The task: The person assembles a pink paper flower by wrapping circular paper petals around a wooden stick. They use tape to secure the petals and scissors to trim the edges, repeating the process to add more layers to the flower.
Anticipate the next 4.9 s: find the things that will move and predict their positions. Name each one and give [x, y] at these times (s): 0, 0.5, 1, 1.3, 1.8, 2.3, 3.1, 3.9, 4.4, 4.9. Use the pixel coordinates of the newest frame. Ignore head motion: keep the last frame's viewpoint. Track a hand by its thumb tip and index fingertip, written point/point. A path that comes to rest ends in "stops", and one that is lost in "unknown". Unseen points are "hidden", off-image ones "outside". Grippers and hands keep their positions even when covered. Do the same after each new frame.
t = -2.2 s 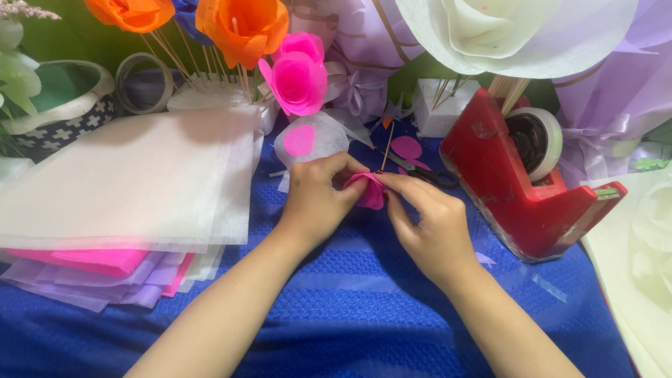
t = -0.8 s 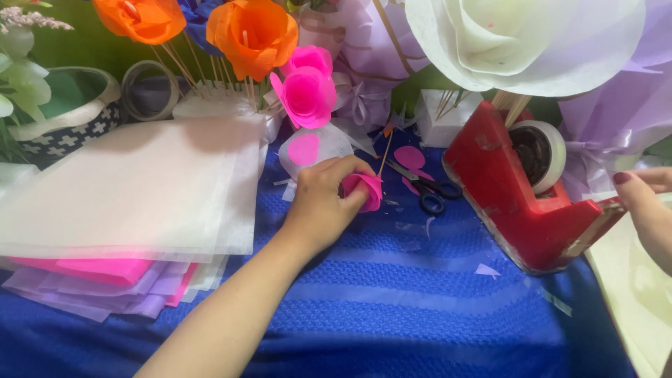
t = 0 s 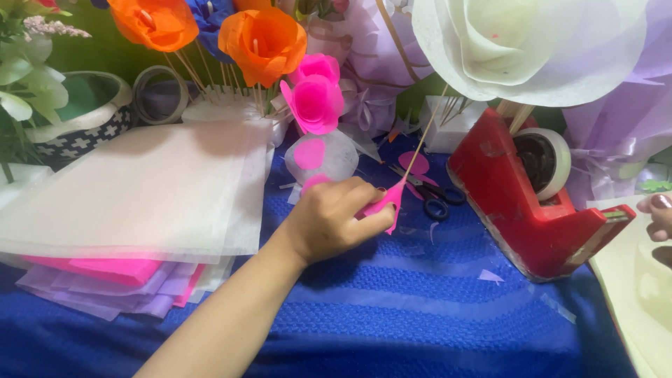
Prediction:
pink paper flower on wooden stick: [386, 205] [398, 212] [405, 221] [400, 220] [408, 223] [400, 219] [385, 199] [367, 205] [339, 167] [364, 187]
black-handled scissors: [426, 190] [426, 190] [426, 190] hidden hidden hidden hidden [422, 181] [421, 194] [397, 225]
piece of clear tape: [625, 203] [598, 238] [489, 228] [414, 204] hidden hidden hidden hidden hidden hidden
left hand: [389, 195]/[377, 216] [392, 206]/[379, 228] [393, 217]/[385, 244] [391, 219]/[390, 242] [400, 228]/[391, 248] [396, 210]/[395, 225] [386, 196]/[396, 186] [360, 202]/[374, 188] [333, 163]/[342, 143] [361, 183]/[370, 162]
right hand: [649, 200]/[637, 203] [612, 228]/[607, 242] [502, 240]/[500, 224] [420, 219]/[412, 196] [408, 206]/[399, 185] [414, 194]/[394, 184] [410, 194]/[403, 174] [432, 197]/[426, 191] [418, 193]/[430, 187] [426, 195]/[429, 186]

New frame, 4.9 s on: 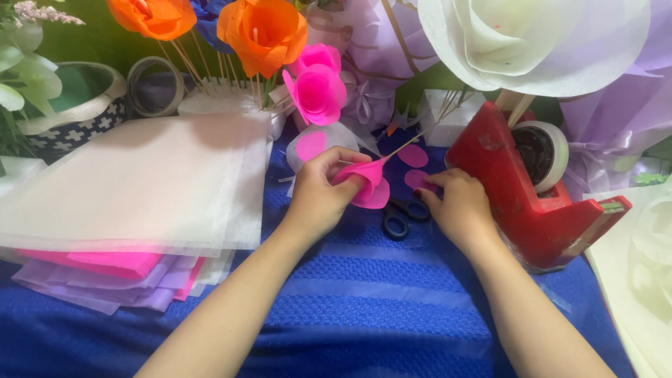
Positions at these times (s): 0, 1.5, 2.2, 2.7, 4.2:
pink paper flower on wooden stick: [364, 182] [379, 202] [376, 206] [376, 201] [379, 193]
round pink paper petal: [418, 180] [405, 188] [399, 195] [394, 199] hidden
left hand: [361, 177]/[370, 157] [374, 197]/[382, 178] [375, 200]/[390, 162] [375, 193]/[383, 180] [382, 186]/[380, 176]
right hand: [425, 189]/[427, 180] [402, 195]/[408, 195] [394, 205]/[388, 187] [397, 201]/[390, 191] [399, 191]/[393, 179]

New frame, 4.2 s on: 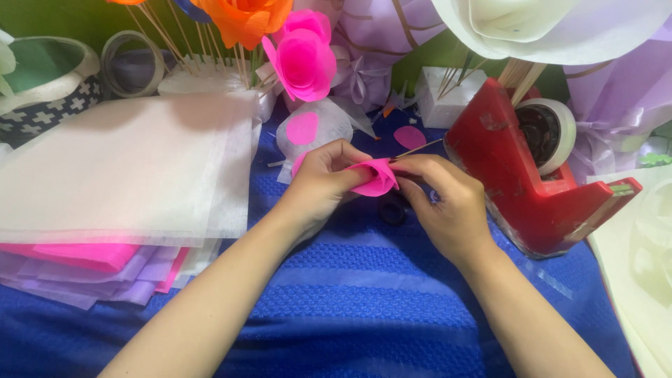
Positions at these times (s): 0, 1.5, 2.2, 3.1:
piece of clear tape: hidden hidden [643, 200] [598, 217]
left hand: [377, 170]/[376, 160] [365, 178]/[384, 165] stops
right hand: [395, 175]/[389, 162] [602, 162]/[590, 189] [653, 214]/[656, 219] [615, 207]/[633, 247]

